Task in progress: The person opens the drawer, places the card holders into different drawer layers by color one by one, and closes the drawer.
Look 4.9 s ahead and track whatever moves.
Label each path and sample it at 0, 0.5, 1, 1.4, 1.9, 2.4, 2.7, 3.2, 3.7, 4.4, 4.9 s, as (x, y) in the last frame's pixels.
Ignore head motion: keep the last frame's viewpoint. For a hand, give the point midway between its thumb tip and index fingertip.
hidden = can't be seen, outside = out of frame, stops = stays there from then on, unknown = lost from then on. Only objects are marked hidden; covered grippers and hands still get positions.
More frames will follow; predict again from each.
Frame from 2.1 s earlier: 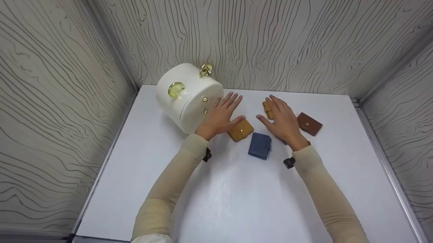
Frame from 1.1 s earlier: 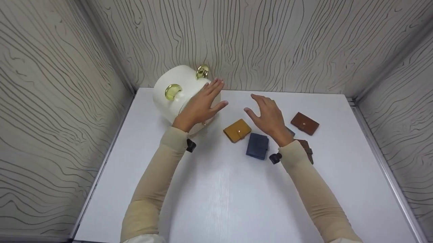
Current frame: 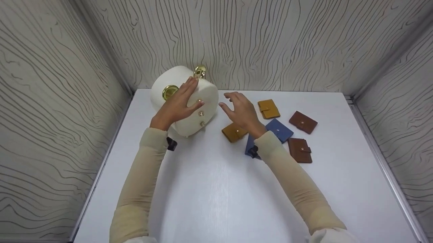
right hand: (228, 106) (216, 106) (212, 107) (208, 108) (206, 108) (204, 110) (204, 110) (204, 110) (205, 110) (209, 111) (211, 112)

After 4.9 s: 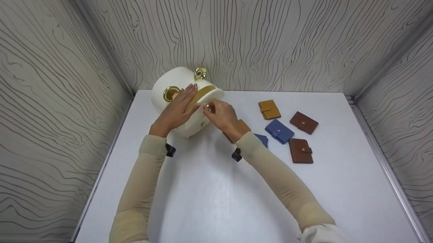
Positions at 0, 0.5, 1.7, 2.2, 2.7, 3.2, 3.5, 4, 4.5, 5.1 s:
cream drawer with gold knob: (204, 102) (204, 105) (208, 109) (209, 111) stops
right hand: (211, 113) (213, 116) (221, 121) (225, 124) (227, 126) (230, 128) (230, 128) (230, 128) (230, 129) (240, 121)

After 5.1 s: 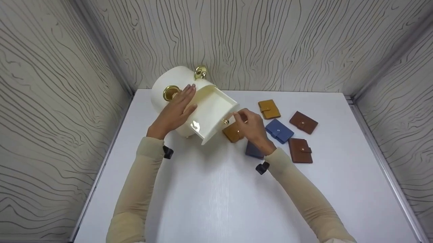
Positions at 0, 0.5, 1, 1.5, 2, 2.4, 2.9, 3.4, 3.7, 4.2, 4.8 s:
right hand: (240, 121) (252, 115) (250, 125) (248, 131) (248, 135) (248, 136) (248, 134) (249, 134) (250, 132) (250, 130) (251, 128)

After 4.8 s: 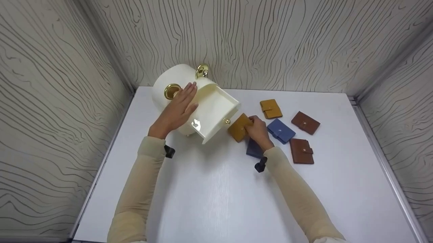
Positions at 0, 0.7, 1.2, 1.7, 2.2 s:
mustard yellow card holder: (240, 128) (241, 127) (244, 126) (246, 121) (250, 116)
right hand: (252, 127) (253, 127) (254, 125) (258, 121) (264, 113)

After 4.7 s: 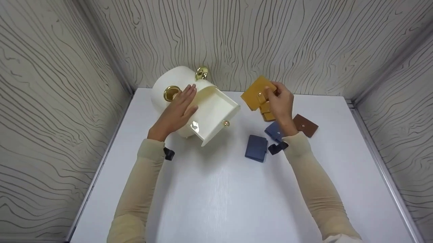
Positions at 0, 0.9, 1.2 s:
mustard yellow card holder: (258, 93) (250, 89) (247, 90)
right hand: (272, 91) (264, 88) (261, 89)

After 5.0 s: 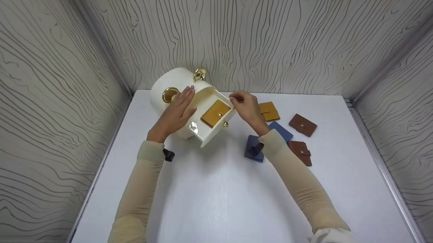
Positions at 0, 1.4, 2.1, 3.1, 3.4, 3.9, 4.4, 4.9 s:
right hand: (236, 103) (265, 101) (277, 104) (280, 115) (280, 117) (280, 120) (278, 123) (279, 125)

